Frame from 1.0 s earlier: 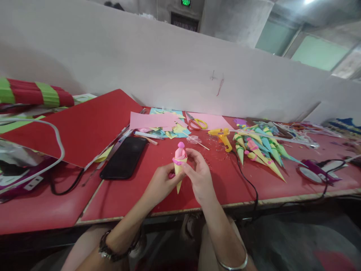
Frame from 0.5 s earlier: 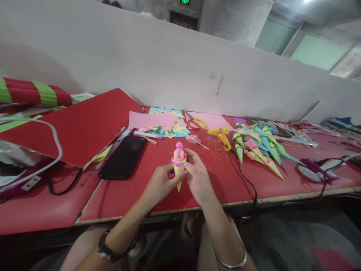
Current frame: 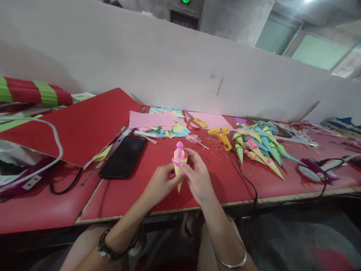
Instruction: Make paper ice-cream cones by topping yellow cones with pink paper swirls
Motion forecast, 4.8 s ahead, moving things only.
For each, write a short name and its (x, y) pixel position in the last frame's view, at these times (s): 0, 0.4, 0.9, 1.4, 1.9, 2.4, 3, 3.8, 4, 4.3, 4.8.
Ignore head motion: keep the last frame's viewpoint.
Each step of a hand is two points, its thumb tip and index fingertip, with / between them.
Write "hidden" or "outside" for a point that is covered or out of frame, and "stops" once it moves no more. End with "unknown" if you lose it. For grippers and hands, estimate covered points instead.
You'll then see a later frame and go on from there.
yellow paper cone with pink swirl: (179, 166) (180, 166) (180, 173) (183, 173) (183, 173) (183, 173) (185, 170) (183, 161) stops
lump of bright pink clay: hidden hidden (160, 165) (169, 170) hidden hidden hidden (172, 172) stops
left hand: (185, 172)/(180, 180) (186, 172)/(183, 180) (162, 151)/(166, 161) (167, 155)/(175, 158) (175, 159)/(179, 158) (175, 159)/(171, 176) (189, 174)/(175, 180) (186, 166)/(185, 170) (185, 165)/(183, 172) (185, 166)/(184, 171) (186, 167)/(185, 169)
right hand: (182, 164)/(184, 150) (181, 162)/(181, 151) (176, 170)/(180, 163) (171, 171)/(166, 163) (172, 171)/(167, 173) (198, 153)/(194, 151) (196, 154)/(194, 161) (194, 156)/(194, 150) (195, 155)/(195, 149) (194, 156)/(195, 155) (195, 155)/(193, 151)

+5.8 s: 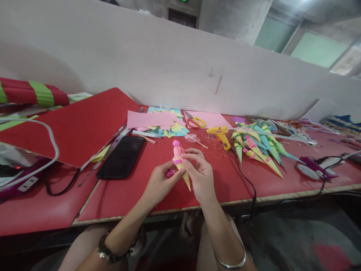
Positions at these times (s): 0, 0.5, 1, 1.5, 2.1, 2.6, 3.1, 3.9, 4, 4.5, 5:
yellow paper cone with pink swirl: (180, 162) (181, 161) (182, 163) (182, 164) (184, 165) (178, 167) (178, 167) (177, 166) (176, 168) (175, 158) (178, 159)
lump of bright pink clay: (170, 173) (170, 174) (172, 175) (172, 175) (167, 173) (163, 171) (170, 160) (166, 166) (165, 167) (163, 170) (164, 171)
left hand: (184, 169)/(183, 172) (184, 171)/(182, 174) (185, 172)/(182, 176) (186, 172)/(182, 178) (168, 158)/(167, 169) (162, 152)/(172, 155) (168, 157)/(174, 156) (177, 167)/(174, 174) (176, 168)/(170, 178) (178, 163)/(171, 161) (177, 164)/(172, 164)
right hand: (184, 160)/(181, 157) (183, 162)/(185, 150) (183, 163)/(186, 152) (184, 162)/(185, 153) (183, 159)/(186, 153) (185, 159)/(180, 157) (169, 171)/(163, 171) (181, 162)/(176, 163) (178, 164)/(174, 164) (191, 155)/(187, 156) (194, 154)/(192, 153)

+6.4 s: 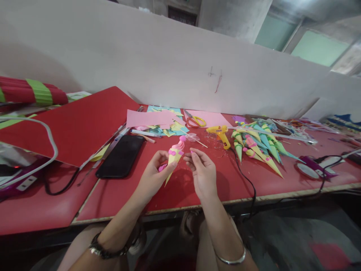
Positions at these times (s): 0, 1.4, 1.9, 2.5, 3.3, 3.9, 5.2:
yellow paper cone with pink swirl: (175, 157) (179, 160) (179, 161) (180, 161) (179, 161) (176, 155) (245, 139)
lump of bright pink clay: (162, 168) (167, 171) (168, 172) (169, 173) (167, 173) (163, 170) hidden
left hand: (176, 162)/(171, 162) (184, 165)/(174, 164) (184, 168)/(176, 165) (184, 169)/(177, 166) (183, 169)/(177, 165) (179, 164)/(178, 159) (171, 164)/(175, 164)
right hand: (192, 153)/(191, 151) (184, 158)/(181, 154) (184, 157)/(187, 145) (185, 159)/(188, 148) (184, 159)/(187, 148) (177, 162)/(182, 145) (232, 151)/(235, 146)

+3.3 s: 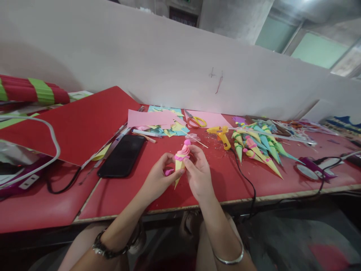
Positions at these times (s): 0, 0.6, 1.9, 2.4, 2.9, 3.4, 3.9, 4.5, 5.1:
yellow paper cone with pink swirl: (180, 161) (177, 155) (241, 144) (250, 139) (259, 119) (261, 109) (229, 119) stops
lump of bright pink clay: (169, 172) (164, 169) hidden (165, 171) (167, 172) (167, 173) (169, 170) (168, 164) (166, 159)
left hand: (184, 169)/(178, 165) (180, 164)/(179, 159) (172, 163)/(176, 164) (175, 165)/(177, 169) (177, 167)/(179, 171) (177, 169)/(179, 174) (173, 170)/(178, 165) (176, 165)/(175, 162) (172, 160)/(172, 158)
right hand: (185, 159)/(188, 148) (178, 162)/(184, 145) (233, 151)/(236, 147) (245, 142)/(249, 138) (254, 129)/(255, 123) (262, 115)/(262, 113) (254, 123)/(251, 121) (223, 159)/(217, 157) (193, 141)/(189, 136)

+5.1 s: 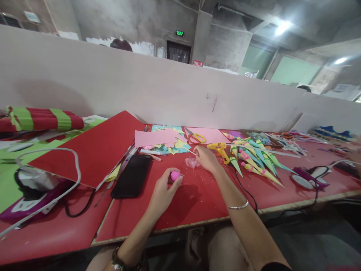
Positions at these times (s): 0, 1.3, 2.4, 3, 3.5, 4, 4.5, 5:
clear plastic wrapper: (192, 163) (183, 169) (182, 176) (183, 179) (180, 178) stops
left hand: (181, 177)/(180, 175) (180, 178)/(180, 174) (181, 178)/(179, 175) (181, 181)/(184, 175) (182, 180)/(178, 184) (178, 177)/(174, 183) (181, 180)/(177, 180) (181, 179)/(180, 179)
right hand: (197, 157)/(192, 153) (183, 177)/(179, 169) (185, 181)/(182, 181) (188, 181)/(186, 180) (186, 182)/(183, 182) (182, 183)/(181, 185) (183, 182)/(183, 184) (185, 179)/(184, 181)

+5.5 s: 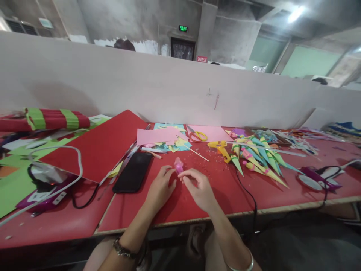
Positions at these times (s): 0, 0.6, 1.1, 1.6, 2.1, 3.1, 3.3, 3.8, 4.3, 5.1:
pink paper sheet: (158, 136) (158, 136) (158, 136) (162, 130) (174, 176) (186, 175) (185, 181) (188, 185) stops
left hand: (174, 179)/(178, 172) (165, 152)/(168, 151) unknown
right hand: (185, 177)/(178, 177) (186, 187)/(182, 188) (185, 188)/(182, 187) (184, 186)/(181, 186) (187, 190)/(191, 158) (187, 174)/(189, 164) (187, 176)/(188, 166) (193, 175)/(191, 169) (190, 180)/(190, 172) (188, 180)/(189, 173)

